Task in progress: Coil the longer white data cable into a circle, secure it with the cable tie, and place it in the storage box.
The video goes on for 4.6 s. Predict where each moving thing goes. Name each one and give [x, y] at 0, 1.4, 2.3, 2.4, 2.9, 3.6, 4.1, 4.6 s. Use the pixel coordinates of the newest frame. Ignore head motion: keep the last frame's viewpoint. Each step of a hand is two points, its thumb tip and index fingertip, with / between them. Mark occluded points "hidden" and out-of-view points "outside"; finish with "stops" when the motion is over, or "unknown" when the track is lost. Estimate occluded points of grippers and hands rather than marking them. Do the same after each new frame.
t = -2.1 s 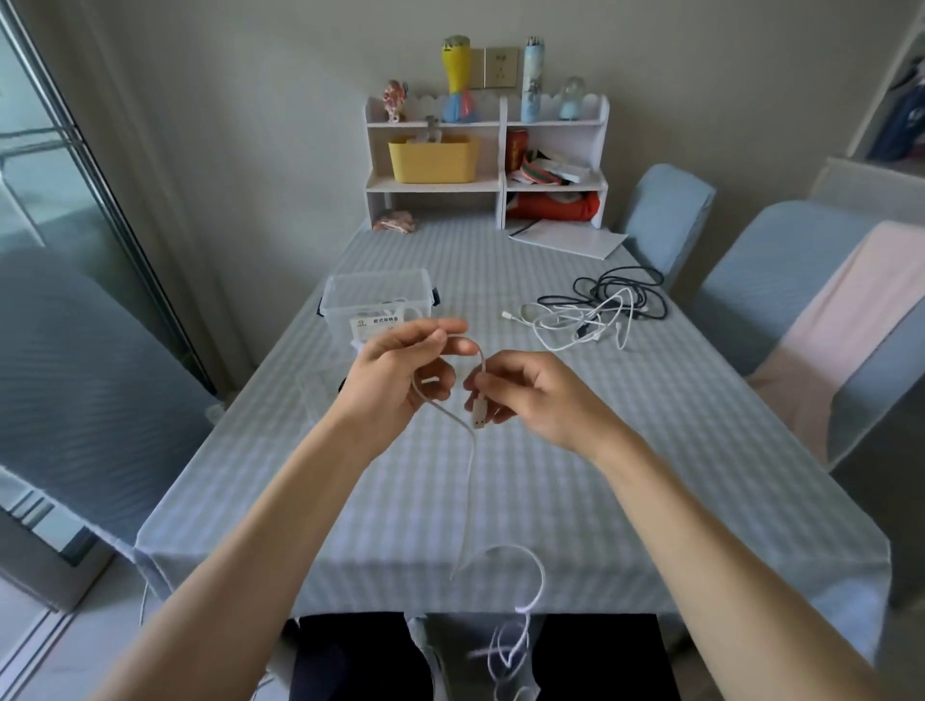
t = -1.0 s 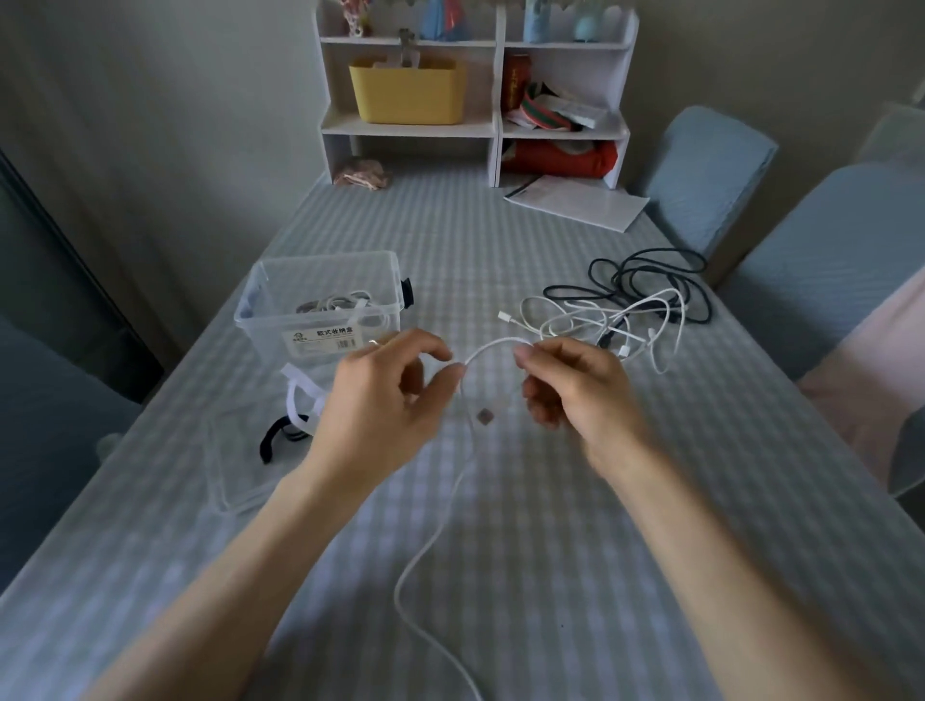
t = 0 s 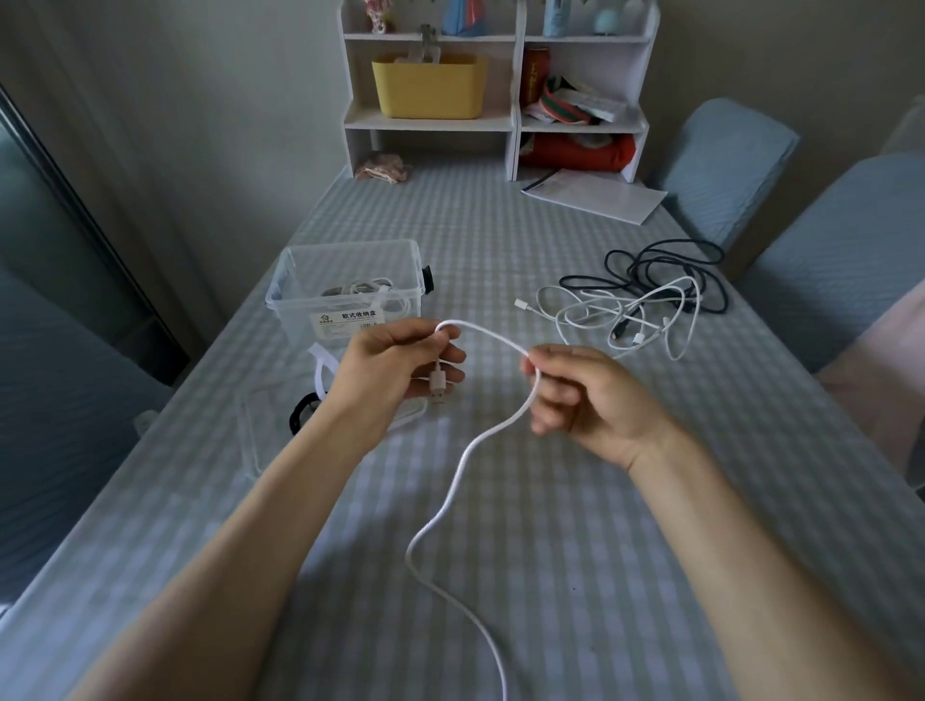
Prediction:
long white USB data cable: [471, 448] [547, 367] [515, 365] [511, 373] [509, 374] [513, 404] [522, 385] [477, 383]
left hand: [444, 338]/[457, 339] [406, 309]/[418, 307] [468, 336]/[483, 335] [450, 325]/[473, 325] [438, 335]/[450, 323] [467, 344]/[481, 356] [455, 328]/[449, 353] [433, 331]/[429, 327]
right hand: [532, 353]/[529, 371] [548, 366]/[548, 387] [510, 348]/[485, 344] [501, 357]/[481, 364] [506, 347]/[480, 339] [492, 373]/[477, 383] [508, 360]/[489, 355] [490, 419]/[485, 429]

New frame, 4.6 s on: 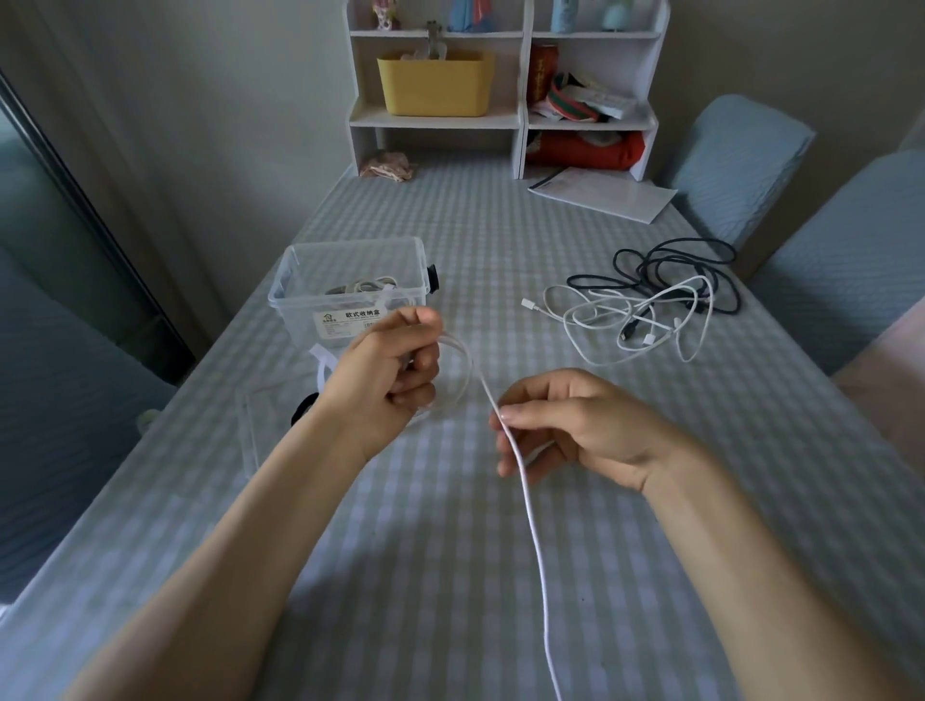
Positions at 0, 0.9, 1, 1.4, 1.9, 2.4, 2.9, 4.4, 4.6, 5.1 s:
long white USB data cable: [483, 384] [480, 366] [480, 392] [495, 408] [492, 395] [498, 390] [489, 399] [484, 374] [500, 376] [498, 396]
left hand: [438, 331]/[434, 327] [462, 348]/[510, 333] [470, 342]/[515, 329] [469, 353]/[493, 375] [470, 332]/[477, 360] [466, 325]/[471, 362] [464, 353]/[451, 367] [429, 333]/[438, 359] [451, 329]/[449, 359] [468, 330]/[466, 337]
right hand: [496, 422]/[492, 433] [503, 362]/[484, 364] [496, 367]/[475, 372] [499, 375]/[481, 397] [499, 355]/[497, 383] [503, 365]/[492, 379] [488, 407]/[471, 407] [503, 346]/[491, 362] [526, 328]/[521, 352] [508, 342]/[477, 370]

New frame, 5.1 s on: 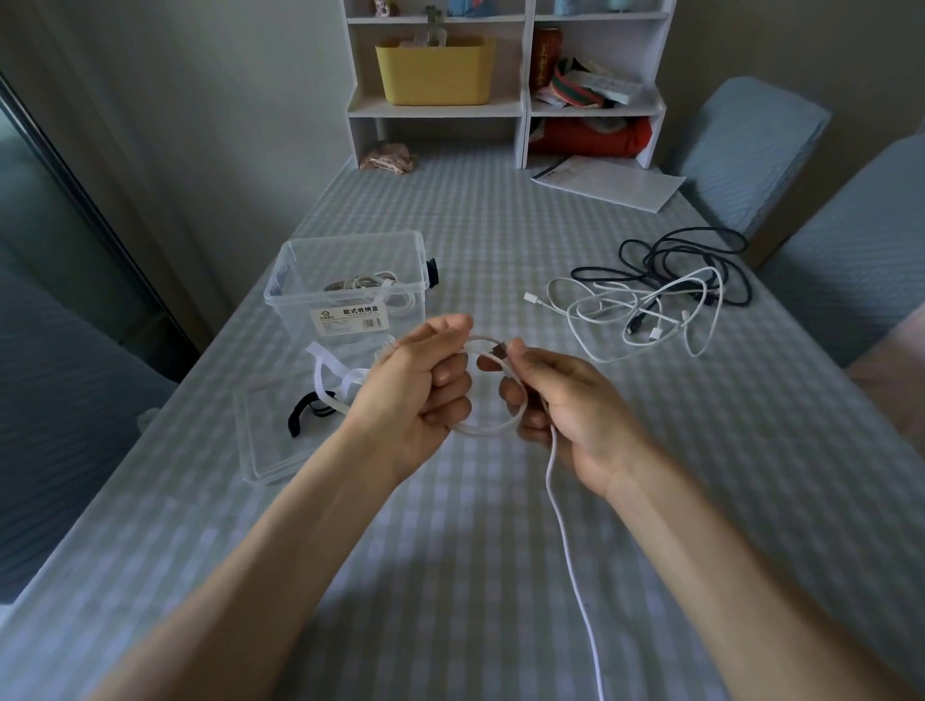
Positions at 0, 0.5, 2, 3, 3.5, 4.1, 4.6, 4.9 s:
long white USB data cable: [499, 396] [489, 400] [486, 401] [501, 411] [502, 394] [503, 410] [501, 415] [492, 394]
left hand: [467, 328]/[465, 334] [472, 336]/[481, 347] [448, 351]/[444, 360] [464, 331]/[472, 355] [457, 327]/[462, 347] [476, 350]/[476, 363] [486, 348]/[496, 373] [459, 335]/[471, 333]
right hand: [508, 339]/[477, 368] [498, 371]/[476, 356] [494, 367]/[491, 360] [495, 360]/[483, 372] [512, 349]/[508, 365] [502, 366]/[490, 389] [500, 351]/[489, 387] [500, 362]/[476, 381]

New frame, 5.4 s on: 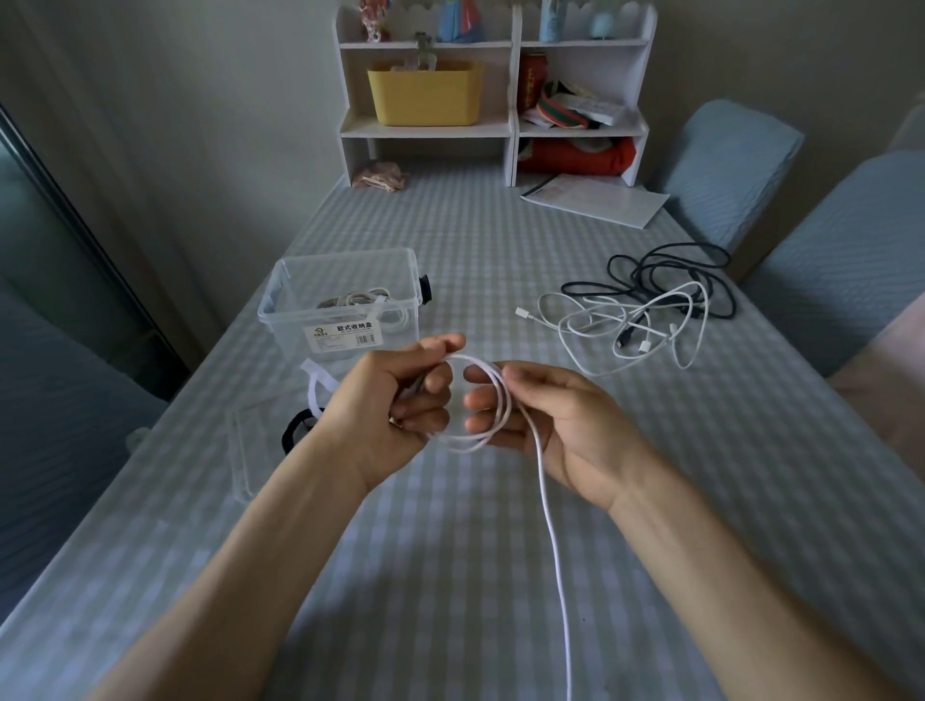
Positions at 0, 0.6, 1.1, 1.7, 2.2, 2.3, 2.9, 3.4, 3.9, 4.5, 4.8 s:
long white USB data cable: [488, 411] [481, 411] [489, 424] [481, 427] [482, 416] [481, 427] [448, 385] [456, 400] [450, 377] [460, 385] [462, 391]
left hand: [447, 352]/[462, 347] [459, 348]/[482, 353] [475, 357]/[471, 378] [471, 354]/[484, 377] [448, 355]/[455, 356] [459, 366]/[472, 370] [404, 319]/[392, 326] [423, 333]/[408, 337] [390, 330]/[380, 342] [402, 340]/[409, 348] [409, 350]/[413, 348]
right hand: [495, 377]/[464, 382] [494, 362]/[476, 381] [489, 369]/[472, 394] [482, 377]/[465, 397] [489, 374]/[477, 396] [487, 379]/[475, 402] [479, 362]/[466, 405] [512, 394]/[491, 401] [464, 389]/[456, 382] [466, 393]/[474, 390] [470, 384]/[466, 359]

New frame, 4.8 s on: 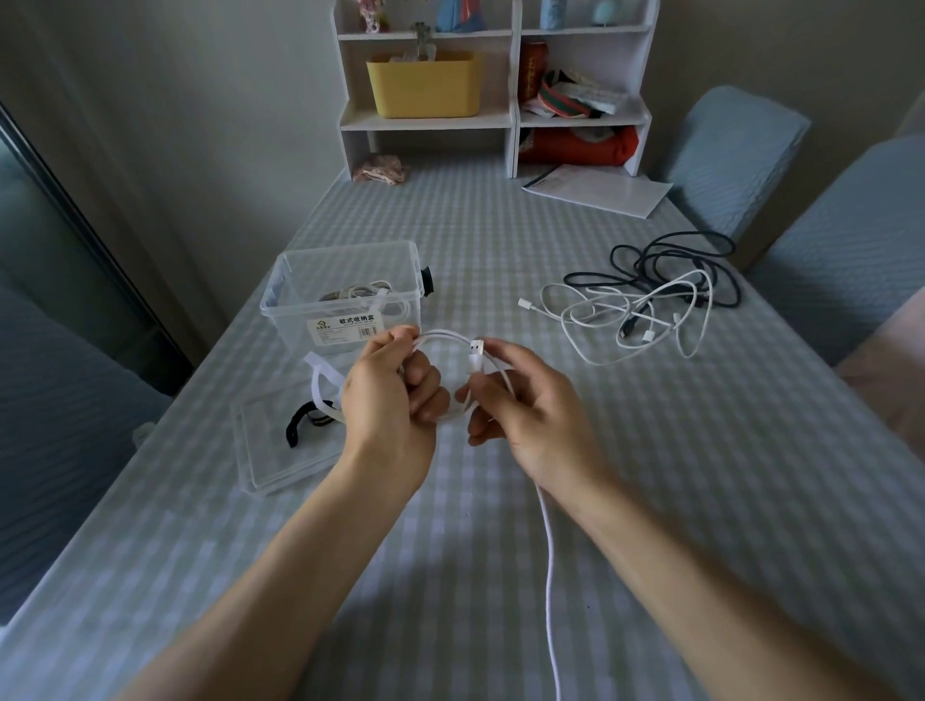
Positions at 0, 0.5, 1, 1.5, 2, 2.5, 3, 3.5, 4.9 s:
long white USB data cable: [465, 382] [465, 386] [471, 381] [486, 378] [500, 379] [491, 387] [494, 392] [501, 391] [470, 397]
left hand: [412, 342]/[417, 339] [417, 344]/[417, 343] [432, 332]/[433, 334] [445, 332]/[467, 321] [480, 354]/[477, 360] [459, 361]/[461, 382] [449, 385]/[469, 385] [472, 340]/[468, 377] [438, 323]/[428, 353]
right hand: [473, 375]/[469, 350] [469, 380]/[469, 400] [491, 354]/[470, 386] [511, 343]/[478, 355] [520, 343]/[500, 368] [507, 355]/[489, 377] [504, 352]/[500, 378] [522, 342]/[507, 361] [484, 379]/[458, 384]

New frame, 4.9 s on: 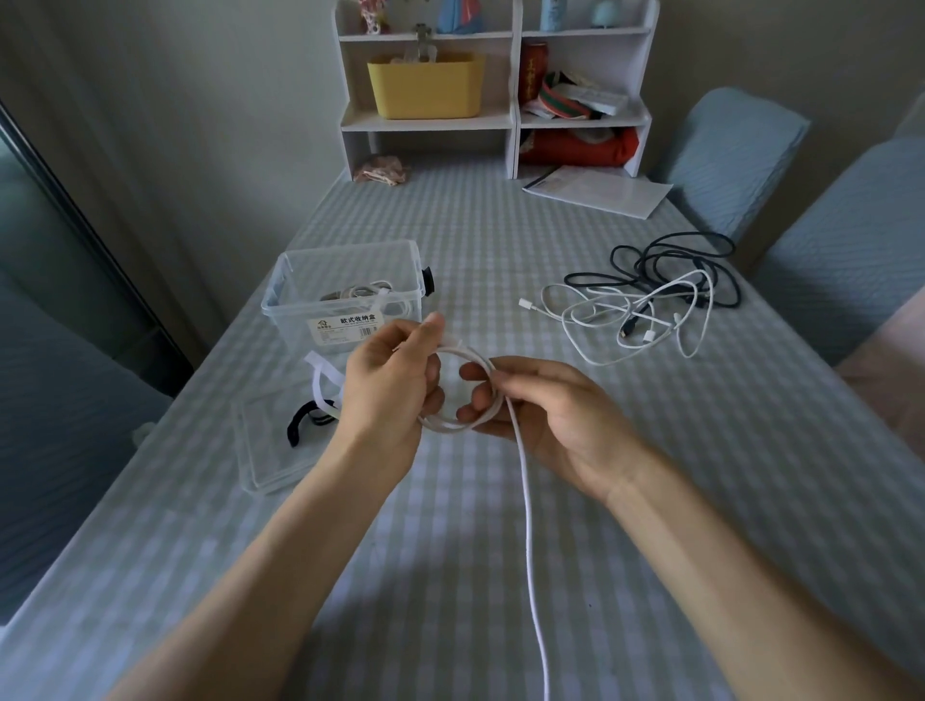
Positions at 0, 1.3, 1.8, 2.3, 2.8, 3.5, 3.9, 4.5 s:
long white USB data cable: [471, 396] [457, 382] [481, 400] [489, 399] [473, 400] [472, 408] [482, 400] [441, 397]
left hand: [439, 322]/[429, 352] [401, 329]/[408, 345] [439, 331]/[483, 342] [468, 341]/[468, 349] [456, 341]/[432, 360] [461, 349]/[466, 358] [467, 337]/[463, 353] [424, 325]/[395, 333]
right hand: [485, 378]/[459, 383] [469, 378]/[455, 384] [503, 358]/[488, 382] [505, 348]/[503, 382] [478, 378]/[465, 392] [490, 377]/[470, 389] [502, 351]/[490, 383] [478, 427]/[462, 425]

